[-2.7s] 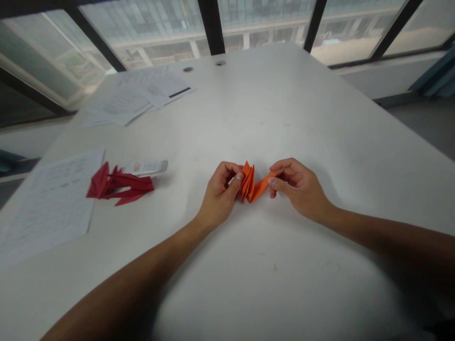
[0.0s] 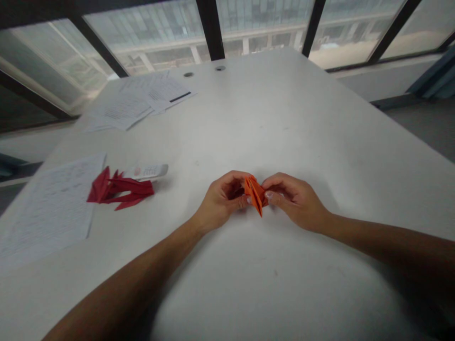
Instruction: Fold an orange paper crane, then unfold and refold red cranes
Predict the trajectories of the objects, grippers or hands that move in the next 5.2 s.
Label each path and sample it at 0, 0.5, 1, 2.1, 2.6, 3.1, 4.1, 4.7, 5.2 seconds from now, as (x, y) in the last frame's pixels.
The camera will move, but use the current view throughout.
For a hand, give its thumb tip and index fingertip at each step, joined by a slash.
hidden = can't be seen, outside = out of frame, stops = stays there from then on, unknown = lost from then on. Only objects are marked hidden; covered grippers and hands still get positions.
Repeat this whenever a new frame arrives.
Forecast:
orange paper crane: (255, 194) (252, 199) (255, 193) (255, 188) (257, 192) (255, 196) (258, 188) (260, 186) (262, 183)
left hand: (257, 201)/(253, 182) (257, 205)/(247, 212) (255, 202)/(244, 208) (256, 194)/(249, 176) (253, 186)/(249, 179) (253, 185)/(248, 181) (264, 197)/(250, 169) (256, 185)/(246, 169) (253, 183)/(251, 173)
right hand: (266, 195)/(261, 190) (264, 209)/(261, 204) (278, 189)/(276, 175) (271, 191)/(265, 191) (271, 186)/(266, 183) (266, 192)/(263, 191) (265, 190)/(262, 180) (264, 185)/(263, 183) (268, 184)/(273, 181)

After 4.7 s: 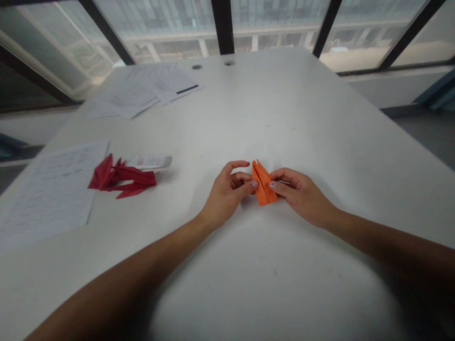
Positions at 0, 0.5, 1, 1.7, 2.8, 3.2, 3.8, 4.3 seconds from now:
orange paper crane: (264, 185) (266, 182) (263, 181) (271, 201) (266, 196) (263, 190) (263, 187) (264, 195)
left hand: (260, 183)/(250, 167) (258, 181)/(256, 171) (262, 188)/(248, 169) (267, 205)/(266, 205) (260, 201)/(261, 189) (264, 201)/(254, 188) (265, 195)/(254, 184) (261, 203)/(260, 200)
right hand: (268, 184)/(267, 182) (272, 183)/(277, 180) (270, 190)/(272, 185) (274, 191)/(273, 195) (271, 196)/(271, 192) (266, 195)/(266, 186) (268, 192)/(274, 188) (270, 192)/(267, 190)

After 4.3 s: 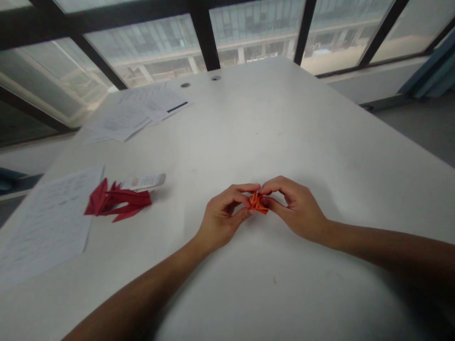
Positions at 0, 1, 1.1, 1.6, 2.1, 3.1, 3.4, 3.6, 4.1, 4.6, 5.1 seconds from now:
orange paper crane: (257, 203) (251, 191) (251, 190) (256, 188) (256, 187) (256, 195) (257, 194) (260, 196) (259, 202) (261, 203) (261, 207)
left hand: (255, 211)/(253, 209) (250, 199)/(239, 188) (251, 198)/(238, 185) (257, 199)/(246, 182) (254, 201)/(250, 180) (250, 203)/(247, 182) (249, 205)/(245, 179) (252, 204)/(245, 180) (252, 203)/(251, 188) (251, 205)/(251, 186) (254, 211)/(259, 189)
right hand: (263, 199)/(260, 197) (261, 200)/(265, 195) (258, 205)/(262, 201) (261, 197)/(269, 191) (263, 194)/(266, 185) (271, 192)/(267, 193) (272, 190)/(263, 187) (274, 191)/(267, 194) (268, 197)/(265, 196) (269, 197)/(264, 184) (269, 201)/(268, 200)

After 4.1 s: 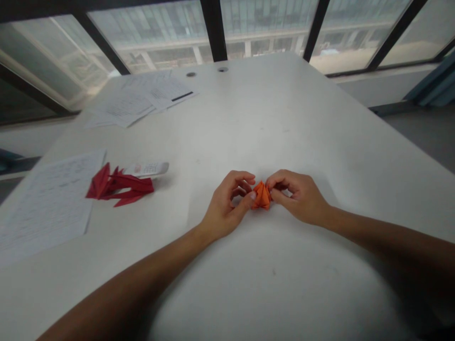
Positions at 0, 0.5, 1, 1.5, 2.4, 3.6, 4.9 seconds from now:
left hand: (254, 196)/(255, 181) (253, 198)/(256, 178) (256, 204)/(263, 182) (254, 203)/(256, 174) (246, 197)/(251, 176) (257, 203)/(264, 197) (255, 198)/(251, 172)
right hand: (271, 191)/(268, 190) (271, 191)/(268, 178) (271, 195)/(271, 194) (277, 196)/(273, 199) (272, 194)/(263, 196) (267, 198)/(266, 195) (270, 195)/(262, 183)

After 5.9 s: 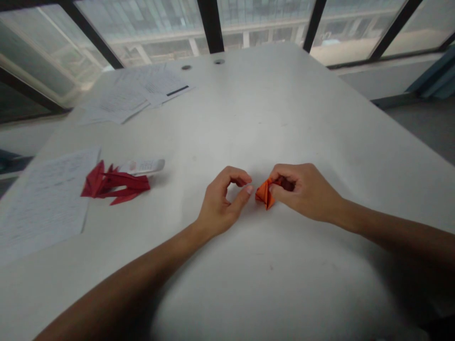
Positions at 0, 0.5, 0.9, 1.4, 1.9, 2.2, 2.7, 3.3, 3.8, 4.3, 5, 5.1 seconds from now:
orange paper crane: (266, 193) (254, 177) (248, 167) (247, 163) (259, 169) (258, 165) (252, 165) (254, 182) (252, 175) (260, 167) (257, 177) (257, 177)
left hand: (253, 190)/(250, 183) (240, 175)/(236, 173) (230, 166)/(218, 153) (224, 165)/(221, 156) (239, 176)/(233, 176) (237, 175)/(233, 174) (231, 170)/(227, 169) (247, 184)/(248, 176) (249, 180)/(249, 184) (231, 165)/(231, 169) (251, 187)/(251, 177) (250, 189)/(253, 178)
right hand: (272, 190)/(271, 195) (274, 173)/(278, 181) (275, 165)/(280, 171) (276, 164)/(285, 169) (284, 158)/(286, 159) (284, 155)/(288, 158) (281, 159)/(287, 163) (272, 174)/(277, 178) (260, 189)/(259, 182) (274, 169)/(272, 170) (268, 184)/(267, 186) (266, 184)/(267, 187)

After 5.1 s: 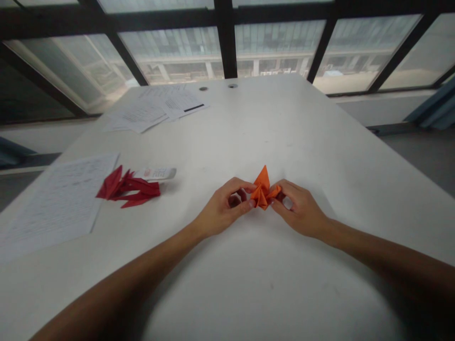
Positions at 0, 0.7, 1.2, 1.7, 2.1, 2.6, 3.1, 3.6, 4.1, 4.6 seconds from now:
orange paper crane: (262, 192) (261, 201) (263, 203) (260, 209) (262, 205) (263, 210) (259, 207) (260, 205) stops
left hand: (255, 203)/(258, 193) (259, 210)/(260, 187) (260, 210)/(260, 188) (259, 210)/(261, 190) (259, 210)/(260, 189) (267, 222)/(262, 190) (269, 218)/(265, 209) (269, 219)/(268, 210) (269, 217)/(267, 208) (266, 211)/(260, 193)
right hand: (270, 200)/(271, 203) (274, 197)/(258, 191) (278, 204)/(274, 206) (273, 211)/(266, 204) (270, 210)/(267, 210) (267, 207)/(265, 208) (270, 211)/(270, 213) (273, 210)/(271, 218) (273, 210)/(268, 217) (270, 211)/(265, 206)

